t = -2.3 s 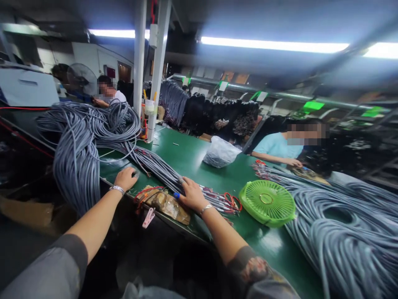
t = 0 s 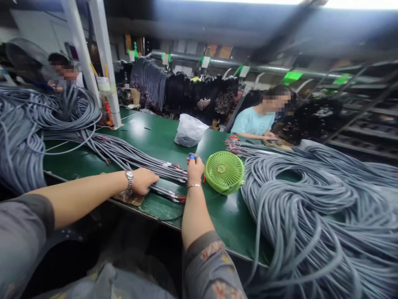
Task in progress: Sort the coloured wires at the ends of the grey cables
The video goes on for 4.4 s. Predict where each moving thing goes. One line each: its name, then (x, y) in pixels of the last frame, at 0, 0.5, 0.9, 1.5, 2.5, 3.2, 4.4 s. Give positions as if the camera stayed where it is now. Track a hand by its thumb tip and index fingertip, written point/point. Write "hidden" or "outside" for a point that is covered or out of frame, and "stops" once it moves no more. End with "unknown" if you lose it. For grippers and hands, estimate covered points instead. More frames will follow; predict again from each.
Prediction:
bunch of grey cables with white sleeves and coloured wire ends: (154, 189) (156, 181) (83, 156) (126, 135) (12, 289) (24, 248) hidden
long bundle of grey cables with stripped ends: (152, 164) (152, 164) (152, 164) (152, 164) (152, 164) (152, 164) (138, 200)
left hand: (144, 189)/(152, 187) (145, 182)/(148, 180) (112, 160)/(102, 169) (145, 140)/(135, 147) (34, 298)/outside (44, 255)/(60, 259) unknown
right hand: (191, 155)/(187, 155) (188, 156)/(185, 159) (160, 171)/(160, 170) (157, 173)/(158, 171) (152, 178)/(150, 174) (155, 181)/(151, 171) (137, 205)/(132, 206)

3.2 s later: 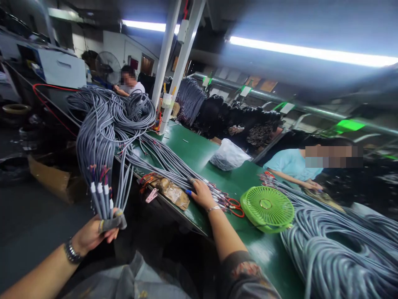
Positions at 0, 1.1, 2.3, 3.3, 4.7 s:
bunch of grey cables with white sleeves and coloured wire ends: (104, 208) hidden (128, 220) (124, 210) (128, 202)
long bundle of grey cables with stripped ends: (178, 172) (172, 201) (183, 173) stops
right hand: (188, 190)/(185, 179) (185, 207)/(179, 205) (128, 225)/(132, 229) (138, 215)/(141, 216) (131, 212)/(137, 216)

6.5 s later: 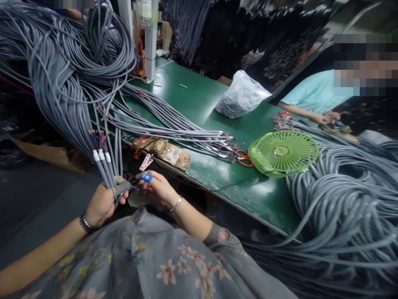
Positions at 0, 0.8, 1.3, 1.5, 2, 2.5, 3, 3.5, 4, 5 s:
bunch of grey cables with white sleeves and coloured wire ends: (108, 172) (121, 172) (118, 161) (120, 158) (125, 158) (117, 164) (116, 163) (119, 162) (114, 165) (117, 164)
left hand: (130, 185)/(126, 190) (135, 190)/(130, 195) (134, 183)/(127, 184) (135, 180)/(130, 180) (138, 179)/(134, 180) (139, 183)/(131, 186) (139, 179)/(132, 182) (143, 177)/(135, 182) (139, 180)/(133, 185) (143, 177)/(135, 181)
right hand: (138, 176)/(140, 181) (127, 180)/(136, 180) (148, 154)/(143, 168) (148, 152)/(145, 166) (148, 148)/(140, 160) (146, 153)/(142, 164) (148, 153)/(142, 166) (147, 150)/(141, 160) stops

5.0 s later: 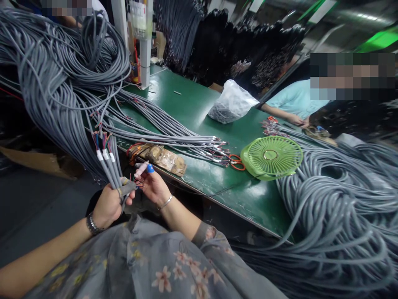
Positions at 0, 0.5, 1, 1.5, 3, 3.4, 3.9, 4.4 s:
bunch of grey cables with white sleeves and coloured wire ends: (112, 172) (108, 172) (112, 172) (106, 173) (125, 186) (115, 178) (106, 180) (108, 182)
left hand: (139, 185)/(131, 189) (138, 185)/(130, 188) (138, 185)/(131, 186) (134, 185)/(127, 187) (141, 202)/(133, 201) (141, 196)/(132, 193) (135, 195)/(128, 192) (137, 194)/(126, 194)
right hand: (144, 160)/(138, 168) (146, 160)/(140, 169) (143, 157)/(137, 167) (144, 160)/(139, 168) (127, 190)/(136, 190) (135, 189)/(138, 189) (131, 178)/(135, 187) (123, 184)/(134, 189)

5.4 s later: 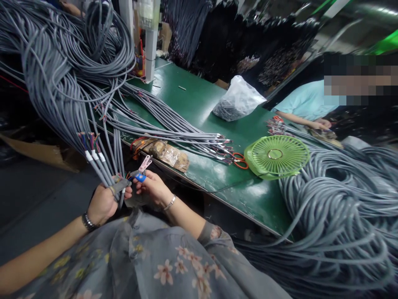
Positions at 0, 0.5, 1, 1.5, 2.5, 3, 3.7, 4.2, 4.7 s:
bunch of grey cables with white sleeves and coloured wire ends: (104, 173) (115, 164) (119, 163) (113, 165) (115, 163) (115, 164) (112, 170) (122, 173) (112, 169)
left hand: (130, 181)/(125, 181) (140, 180)/(132, 179) (142, 179)/(134, 179) (140, 181)/(132, 179) (140, 178)/(134, 178) (138, 180)/(133, 179) (141, 183)/(132, 181) (144, 193)/(137, 190) (140, 181)/(131, 182)
right hand: (132, 176)/(136, 178) (142, 158)/(142, 167) (147, 151)/(138, 160) (148, 153)/(140, 162) (147, 151)/(140, 162) (146, 151)/(139, 162) (131, 176)/(135, 176) (131, 181)/(138, 181) (141, 173)/(142, 178)

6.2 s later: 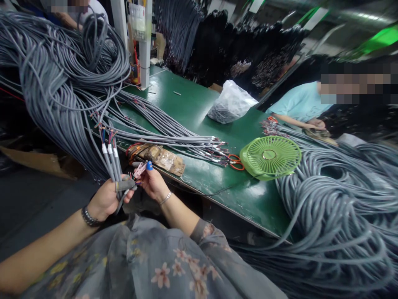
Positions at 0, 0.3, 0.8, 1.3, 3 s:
bunch of grey cables with white sleeves and coloured wire ends: (114, 167) (115, 168) (114, 170) (125, 184) (108, 181)
left hand: (138, 184)/(130, 187) (139, 185)/(131, 188) (137, 188)/(129, 190) (138, 201)/(134, 204) (134, 194)/(125, 191)
right hand: (145, 156)/(135, 167) (144, 155)/(136, 166) (145, 157)/(135, 173) (126, 193)/(135, 191) (123, 186)/(134, 188)

